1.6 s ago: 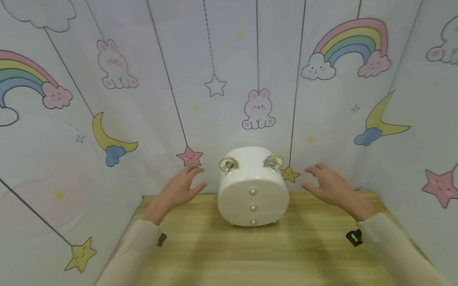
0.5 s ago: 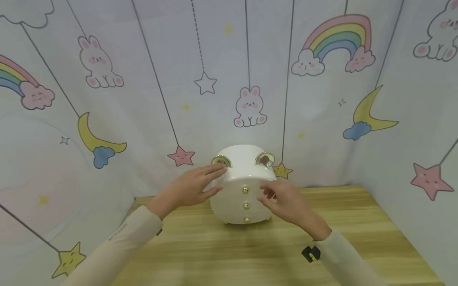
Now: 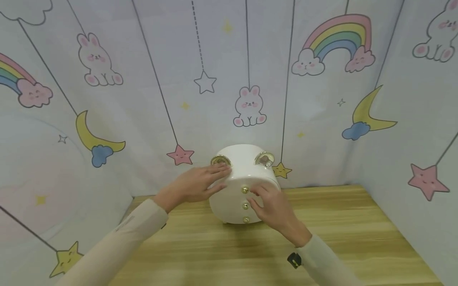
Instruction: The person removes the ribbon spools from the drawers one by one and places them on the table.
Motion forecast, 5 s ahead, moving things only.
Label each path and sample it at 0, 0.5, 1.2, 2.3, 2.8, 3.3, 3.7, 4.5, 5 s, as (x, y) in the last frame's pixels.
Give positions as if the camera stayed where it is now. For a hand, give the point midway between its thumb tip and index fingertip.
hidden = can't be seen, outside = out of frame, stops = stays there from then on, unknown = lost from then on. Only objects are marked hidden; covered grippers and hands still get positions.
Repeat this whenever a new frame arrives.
white arch-front drawer with gold knob: (245, 188) (245, 188) (243, 188) (244, 193) (245, 199) (246, 203) stops
right hand: (244, 196) (240, 192) (238, 192) (241, 200) (242, 207) (243, 214) (242, 218) stops

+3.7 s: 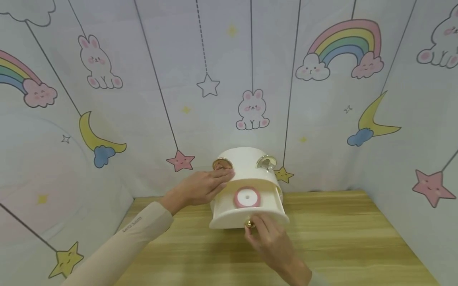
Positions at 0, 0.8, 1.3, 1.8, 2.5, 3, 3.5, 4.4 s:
right hand: (245, 222) (246, 224) (246, 225) (257, 219) (254, 203) (251, 193) (250, 191) (238, 201)

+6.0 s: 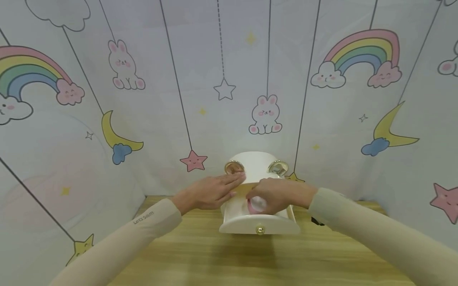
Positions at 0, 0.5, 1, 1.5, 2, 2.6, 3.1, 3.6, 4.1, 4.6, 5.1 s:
pink ribbon spool: (258, 204) (265, 202) (276, 199) (295, 195) (310, 201) (311, 208) (305, 212) (306, 214) stops
right hand: (248, 206) (254, 204) (266, 202) (283, 197) (298, 201) (298, 209) (295, 214) (300, 215) (299, 216) (298, 216) (295, 212)

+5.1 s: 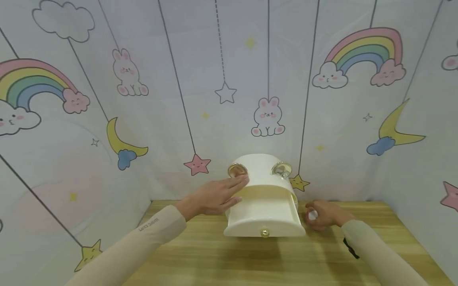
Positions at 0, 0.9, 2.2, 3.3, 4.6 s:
right hand: (301, 214) (296, 203) (276, 217) (259, 235) (259, 232)

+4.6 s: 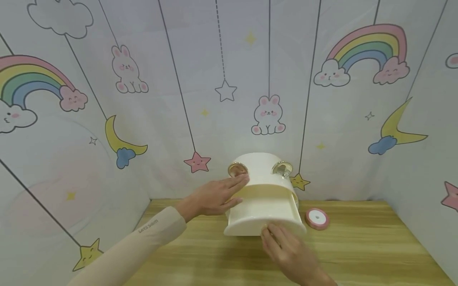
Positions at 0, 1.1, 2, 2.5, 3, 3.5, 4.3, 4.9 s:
white arch-front drawer with gold knob: (264, 214) (264, 205) (263, 198) stops
right hand: (259, 232) (259, 216) (258, 203) (257, 199) (256, 198) (256, 199) (258, 211) (255, 214)

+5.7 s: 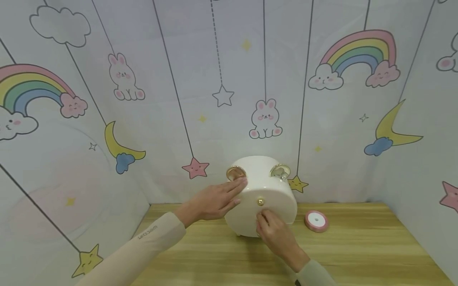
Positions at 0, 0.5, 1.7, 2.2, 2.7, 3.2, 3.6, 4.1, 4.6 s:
white rectangular drawer with gold knob: (260, 218) (261, 218) (261, 221) (262, 224) (263, 229) (264, 232) stops
right hand: (254, 216) (254, 217) (255, 223) (255, 233) (256, 240) (258, 245) (259, 248) (260, 252) (258, 254)

